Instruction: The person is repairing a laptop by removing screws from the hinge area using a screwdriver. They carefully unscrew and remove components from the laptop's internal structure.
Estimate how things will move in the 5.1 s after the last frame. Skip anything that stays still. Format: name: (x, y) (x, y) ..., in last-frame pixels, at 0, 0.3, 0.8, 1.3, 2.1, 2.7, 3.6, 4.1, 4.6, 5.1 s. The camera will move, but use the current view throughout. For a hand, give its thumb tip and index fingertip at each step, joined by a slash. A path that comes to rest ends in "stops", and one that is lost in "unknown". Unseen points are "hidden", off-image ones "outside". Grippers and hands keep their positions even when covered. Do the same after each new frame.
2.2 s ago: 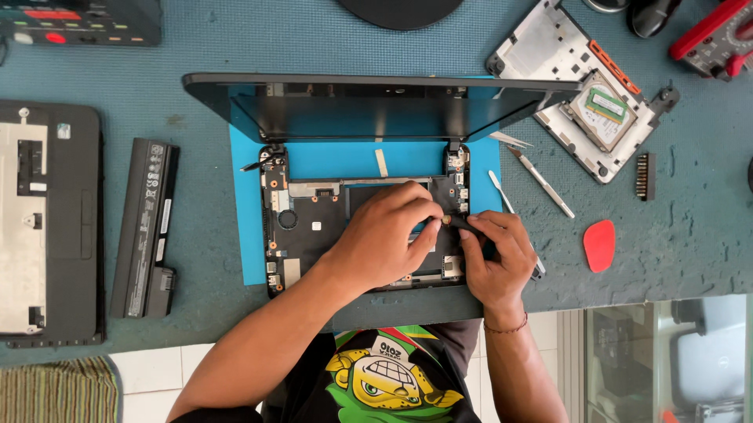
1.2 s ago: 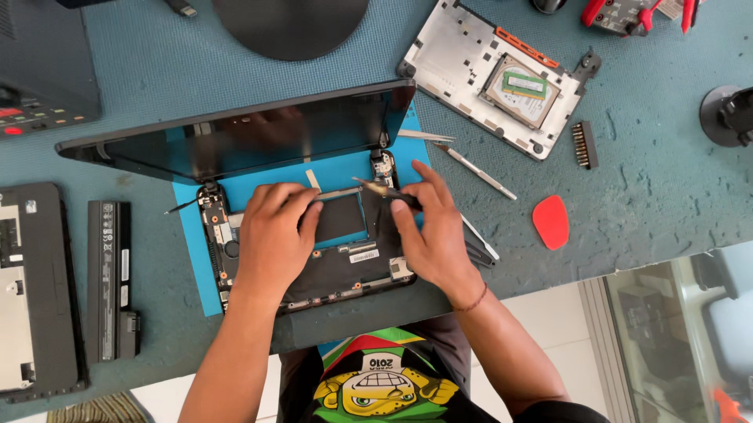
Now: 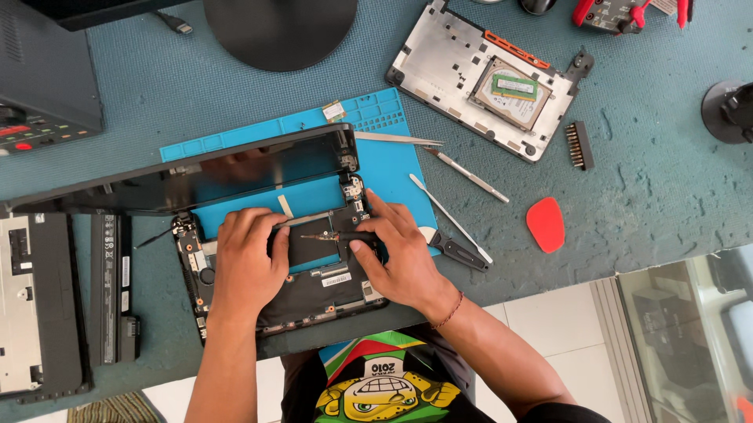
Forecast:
open black laptop: (268, 226) (267, 228) (267, 233) (267, 233) (267, 233) (267, 233) (266, 232) (269, 235) (255, 254) (268, 243)
black and red screwdriver: (351, 237) (358, 232) (356, 235) (358, 232) (347, 250) (411, 212) hidden hidden (387, 203) (392, 201)
left hand: (286, 227)/(285, 221) (281, 232)/(283, 224) (297, 243)/(303, 228) (314, 247)/(306, 226) (309, 251)/(312, 242) (251, 243)/(250, 243) (176, 255)/(133, 218) (167, 259)/(131, 224) (163, 281)/(106, 260) (185, 256)/(126, 225)
right hand: (357, 238)/(359, 231) (366, 237)/(368, 228) (364, 239)/(365, 227) (366, 232)/(366, 225) (350, 248)/(351, 241) (416, 210)/(415, 203) (347, 190)/(347, 161) (365, 190)/(364, 166) (329, 202)/(336, 168) (354, 195)/(356, 169)

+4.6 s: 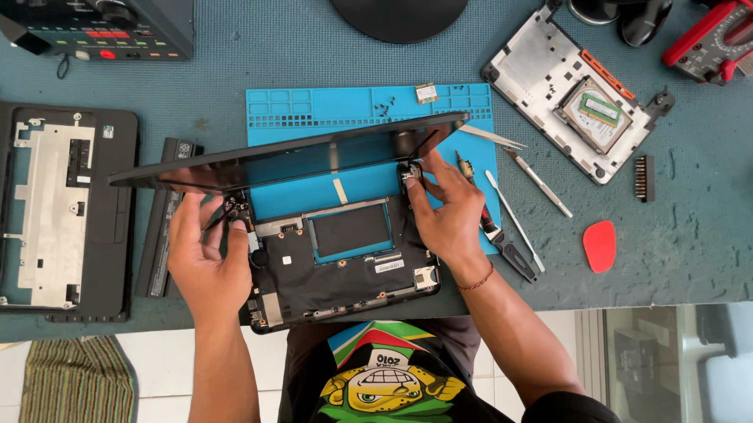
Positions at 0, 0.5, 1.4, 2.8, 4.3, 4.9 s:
open black laptop: (329, 217) (348, 209) (351, 202) stops
black and red screwdriver: (476, 194) (479, 193) (484, 191) (506, 91) (509, 237) (504, 230)
left hand: (236, 225)/(190, 191) (265, 204)/(221, 160) (463, 248)/(469, 217) (469, 251)/(468, 217) (468, 221)/(477, 206) (465, 221)/(466, 206)
right hand: (416, 181)/(433, 150) (443, 180)/(452, 154) (486, 193)/(495, 177) (500, 95)/(500, 77) (500, 236)/(493, 227) (490, 234)/(488, 217)

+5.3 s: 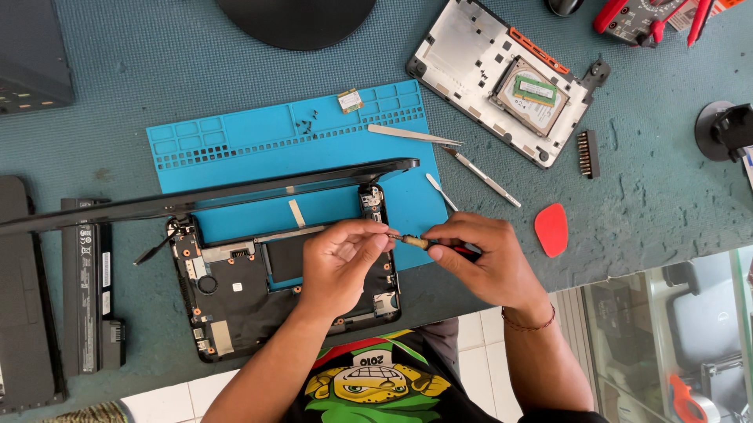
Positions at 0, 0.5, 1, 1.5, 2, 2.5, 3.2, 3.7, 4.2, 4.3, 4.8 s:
black and red screwdriver: (440, 246) (443, 236) (446, 224) (453, 217) (452, 195) (447, 193) (463, 194) (447, 202) (435, 193) stops
left hand: (385, 240)/(387, 227) (385, 237)/(382, 225) (389, 238)/(394, 227) (393, 241)/(396, 228) (383, 268)/(383, 244) (377, 261)/(377, 241) (365, 229)/(377, 228) (349, 229)/(357, 227) (347, 245)/(359, 244) (347, 245)/(360, 246) (351, 235)/(356, 246)
right hand: (431, 249)/(424, 239) (430, 243)/(425, 228) (438, 231)/(427, 217) (455, 222)/(441, 207) (458, 194)/(460, 183) (441, 203)/(460, 182) (466, 195)/(504, 158) (460, 195)/(499, 167) (444, 188)/(477, 161) stops

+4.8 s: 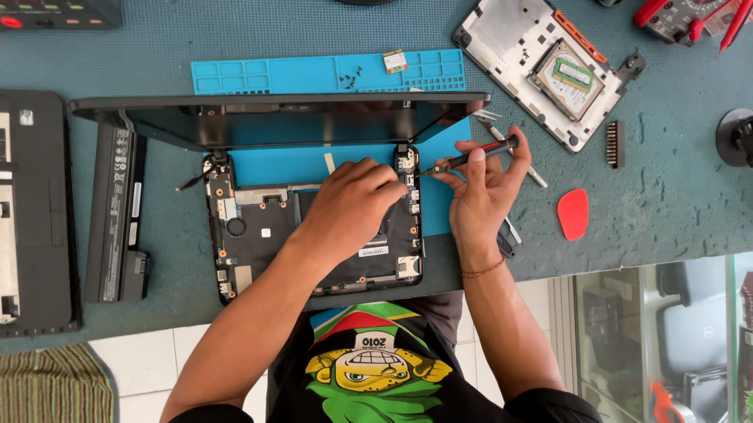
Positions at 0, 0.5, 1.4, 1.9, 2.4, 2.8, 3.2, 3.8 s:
black and red screwdriver: (469, 157) (468, 161) (461, 171) (457, 169) (455, 168) (456, 170) (464, 168) (465, 163)
left hand: (389, 186)/(392, 199) (392, 191)/(399, 191) (395, 189)/(404, 183) (393, 186)/(402, 183) (392, 185)/(401, 181) (393, 185)/(400, 183) (388, 178)/(397, 178) (390, 186)/(387, 193)
right hand: (482, 151)/(515, 131) (476, 155)/(510, 141) (468, 165)/(499, 146) (462, 166)/(497, 140) (463, 167)/(498, 130) (462, 169)/(499, 138) (467, 166)/(512, 138) (459, 162)/(517, 143)

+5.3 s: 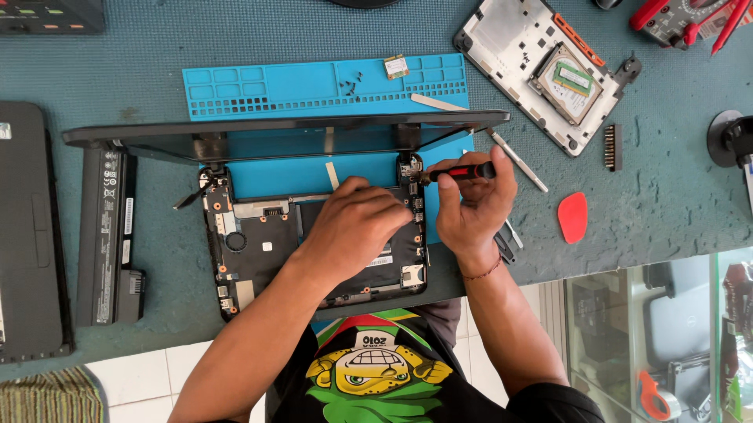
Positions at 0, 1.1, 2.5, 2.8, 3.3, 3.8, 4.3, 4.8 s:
black and red screwdriver: (459, 173) (446, 180) (448, 178) (450, 176) (447, 181) (446, 178) (450, 179) (439, 184)
left hand: (405, 211)/(402, 223) (403, 210)/(403, 215) (406, 212)/(397, 215) (403, 210)/(399, 218) (400, 204)/(393, 219) (404, 209)/(389, 221) (401, 203)/(395, 211) (400, 203)/(390, 213)
right hand: (448, 176)/(501, 149) (420, 179)/(450, 159) (428, 184)/(445, 162) (432, 166)/(460, 173) (445, 196)/(452, 173) (449, 187)/(460, 176) (435, 182)/(466, 175) (440, 201)/(440, 178)

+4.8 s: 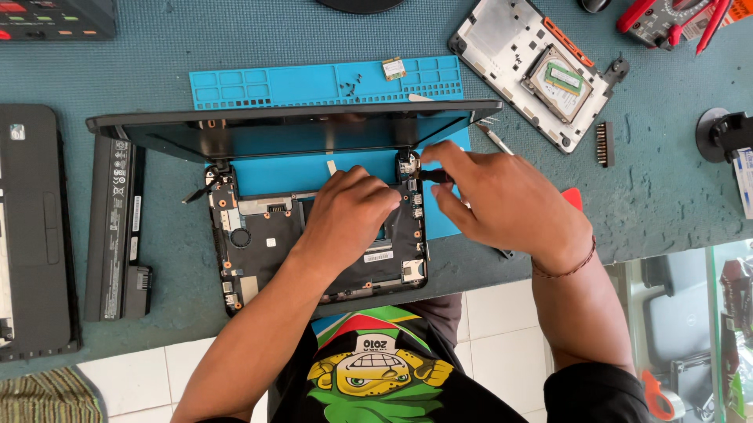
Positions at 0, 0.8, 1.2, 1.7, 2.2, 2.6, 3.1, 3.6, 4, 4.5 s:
right hand: (437, 193)/(437, 170) (439, 183)/(442, 179) (434, 176)/(448, 172) (424, 175)/(449, 177) (432, 185)/(443, 156) (434, 190)/(436, 165) (442, 181)/(448, 170) (431, 173)/(455, 167) (430, 173)/(451, 166) (437, 181)/(447, 174)

